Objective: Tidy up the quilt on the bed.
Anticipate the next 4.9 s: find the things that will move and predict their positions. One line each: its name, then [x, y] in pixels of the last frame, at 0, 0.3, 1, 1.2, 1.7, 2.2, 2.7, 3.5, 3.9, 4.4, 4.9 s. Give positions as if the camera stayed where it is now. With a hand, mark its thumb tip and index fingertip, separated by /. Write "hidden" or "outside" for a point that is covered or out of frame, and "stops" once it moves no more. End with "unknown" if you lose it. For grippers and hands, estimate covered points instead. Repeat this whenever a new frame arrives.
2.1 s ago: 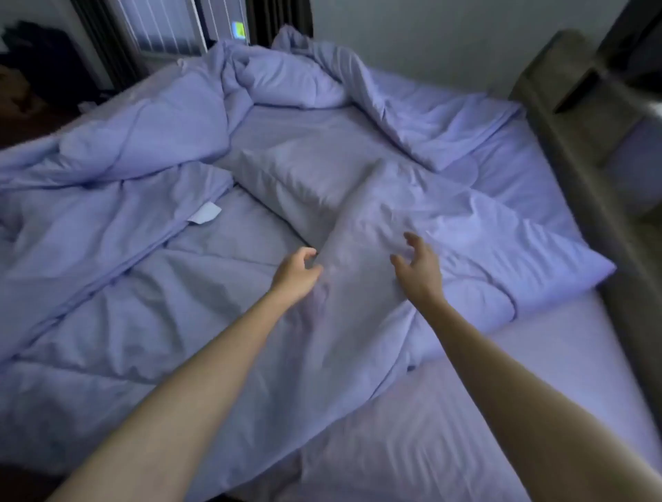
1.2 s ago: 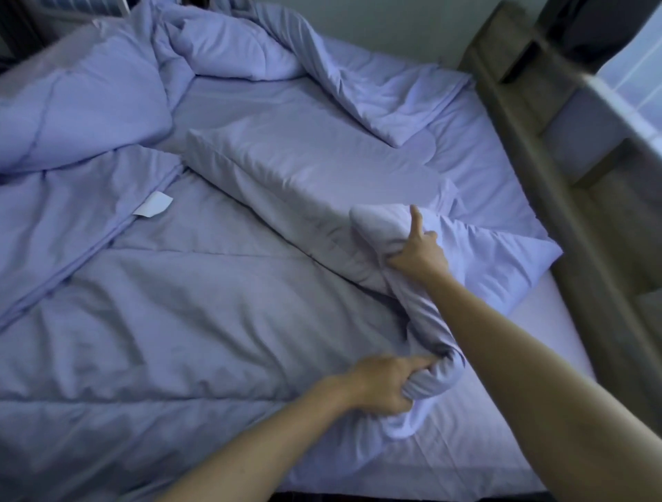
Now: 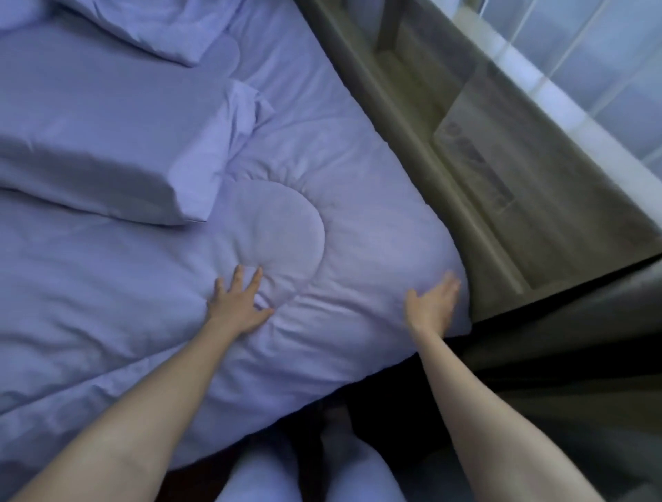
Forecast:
lavender quilt: [228, 259] [121, 265] [44, 214] [44, 214] [44, 214] [44, 214] [77, 254] outside outside outside outside
left hand: [271, 309]/[257, 271] [264, 331]/[258, 309] outside outside outside outside outside outside outside unknown
right hand: [404, 291]/[436, 271] [338, 285]/[349, 262] outside outside outside outside outside outside outside outside outside

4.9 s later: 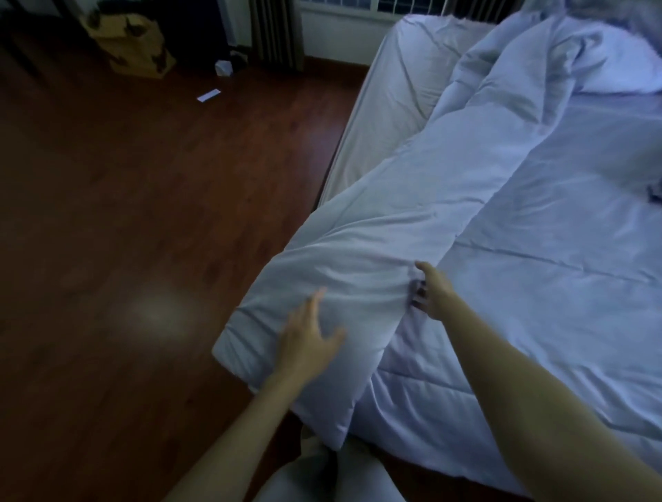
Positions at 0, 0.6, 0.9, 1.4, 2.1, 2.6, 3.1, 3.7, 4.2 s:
lavender quilt: [517, 228] [492, 223] [459, 216] [484, 241] [549, 202] [549, 202] [549, 202] [549, 202] [512, 176]
left hand: [337, 322]/[312, 287] [232, 220]/[237, 204] [172, 192]/[169, 180] [236, 233]/[250, 224] [307, 41]/[320, 45] [352, 6]/[359, 11] [385, 6]/[394, 9] [431, 38]/[434, 43] [448, 47]/[451, 56]
right hand: [412, 262]/[416, 273] [375, 195]/[384, 175] [344, 213]/[363, 205] [309, 241]/[342, 237] [367, 55]/[374, 45] [408, 24]/[410, 17] [421, 32]/[419, 25] [418, 69]/[441, 73] [407, 68]/[418, 71]

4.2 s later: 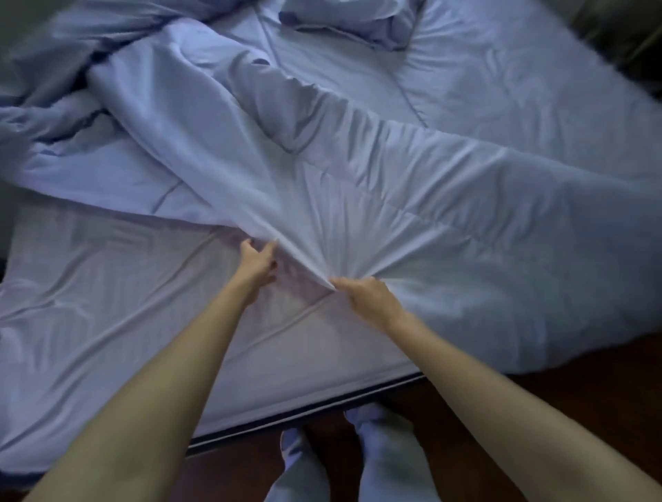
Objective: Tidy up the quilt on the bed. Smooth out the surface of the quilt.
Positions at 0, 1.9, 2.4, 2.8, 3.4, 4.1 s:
lavender quilt: [414, 145] [325, 217] [268, 210] [292, 182] [320, 151] [320, 151]
left hand: [275, 238]/[257, 241] [58, 274]/[16, 213] outside unknown
right hand: [356, 292]/[332, 278] [105, 362]/[139, 309] [42, 440]/[67, 394] outside outside unknown

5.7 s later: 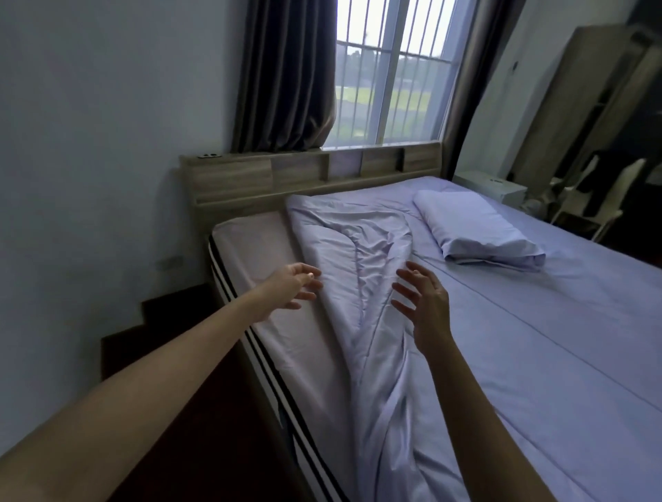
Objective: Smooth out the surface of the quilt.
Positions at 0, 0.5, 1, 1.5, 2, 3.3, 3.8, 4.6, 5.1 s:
lavender quilt: [507, 331] [507, 331] [434, 279] [403, 292] [377, 294] [303, 222] [285, 204] [422, 344] [422, 344]
left hand: [311, 273]/[322, 274] [322, 268]/[329, 269] [329, 271]/[332, 269] [328, 284]/[344, 259] [295, 263]/[300, 261] [239, 230]/[245, 216] [215, 198]/[228, 199] [242, 227]/[248, 221] [254, 261]/[266, 257]
right hand: [411, 273]/[403, 264] [394, 286]/[395, 286] [355, 307]/[363, 311] [252, 348]/[249, 351] [206, 406]/[224, 393] [242, 250]/[259, 248] [238, 234]/[243, 237] [252, 250]/[269, 252] [272, 287]/[290, 298]

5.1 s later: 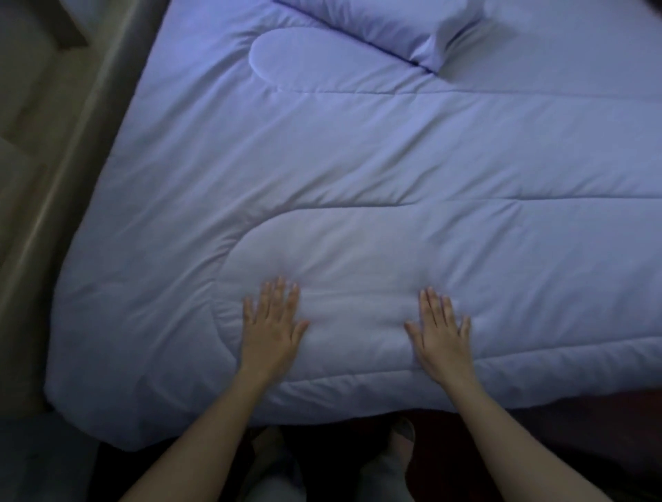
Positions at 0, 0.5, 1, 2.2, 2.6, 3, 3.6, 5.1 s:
left hand: [303, 325]/[288, 295] [417, 307]/[399, 279] [220, 241]/[197, 223] [188, 297]/[158, 286] [296, 278]/[267, 265] [495, 268]/[472, 248] [371, 215]/[341, 205] [610, 236]/[577, 221]
right hand: [407, 323]/[424, 303] [483, 333]/[506, 314] [371, 299]/[384, 277] [229, 275]/[220, 250] [368, 227]/[368, 205] [532, 246]/[532, 230] [601, 235]/[603, 226] outside

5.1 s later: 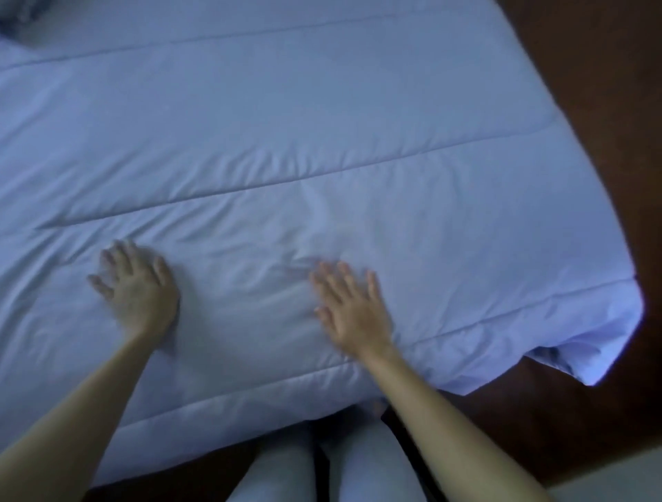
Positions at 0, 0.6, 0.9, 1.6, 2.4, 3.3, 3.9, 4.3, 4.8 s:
lavender quilt: [279, 186] [279, 186] [279, 186] [279, 186] [578, 204] [297, 169] stops
left hand: [175, 260]/[145, 243] [422, 226]/[385, 207] [406, 223]/[365, 215] [440, 262]/[405, 267] [629, 318]/[650, 332] [592, 261]/[561, 244] [565, 183]/[530, 204] [553, 159]/[519, 183] [521, 116]/[498, 133]
right hand: [335, 302]/[334, 268] [588, 193]/[601, 181] [404, 184]/[385, 165] [597, 206]/[579, 205] outside [637, 259]/[621, 241] [536, 126]/[515, 110] [514, 68]/[491, 54] [462, 63]/[438, 61]

